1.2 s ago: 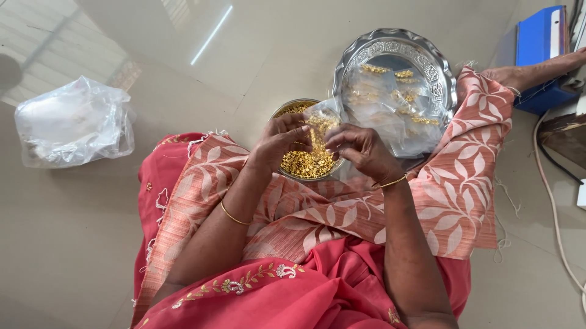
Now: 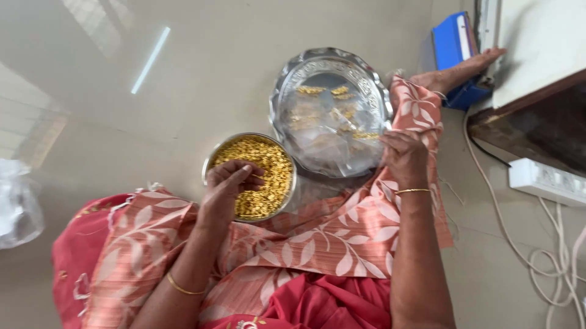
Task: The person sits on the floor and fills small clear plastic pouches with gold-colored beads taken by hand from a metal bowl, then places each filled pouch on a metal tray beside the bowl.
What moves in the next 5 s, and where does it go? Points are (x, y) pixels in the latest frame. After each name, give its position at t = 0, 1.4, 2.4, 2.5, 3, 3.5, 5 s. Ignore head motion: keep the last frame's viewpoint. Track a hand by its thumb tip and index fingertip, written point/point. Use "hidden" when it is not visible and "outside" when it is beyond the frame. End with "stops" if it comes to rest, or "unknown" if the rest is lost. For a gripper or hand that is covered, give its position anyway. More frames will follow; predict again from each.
small clear plastic pouch: hidden (315, 192) (278, 172) (274, 172) (266, 197) (262, 190) (251, 189)
left hand: (250, 167)/(257, 170) (250, 164)/(257, 172) (272, 175)/(270, 181) (270, 173)/(267, 179) (272, 176)/(263, 192) (242, 175)/(252, 172) (240, 174)/(252, 164)
right hand: (388, 144)/(383, 138) (321, 185)/(319, 179) (289, 181)/(312, 162) (275, 195)/(307, 165) (272, 192)/(268, 180) (268, 169)/(273, 179) (286, 162)/(269, 149)

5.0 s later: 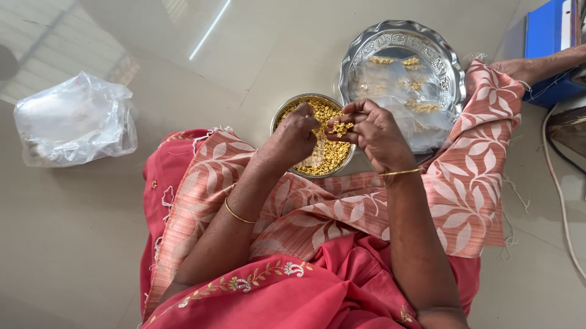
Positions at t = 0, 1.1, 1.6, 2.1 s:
small clear plastic pouch: (315, 150) (316, 152) (323, 141) (369, 128)
small handful of gold beads: (341, 128) (327, 163) (322, 149) (363, 127)
left hand: (307, 133)/(320, 126) (316, 131)/(327, 127) (320, 135)/(324, 107) (336, 139)/(332, 130)
right hand: (357, 127)/(344, 112) (312, 179)/(323, 164) (336, 150)/(333, 147) (383, 127)/(377, 126)

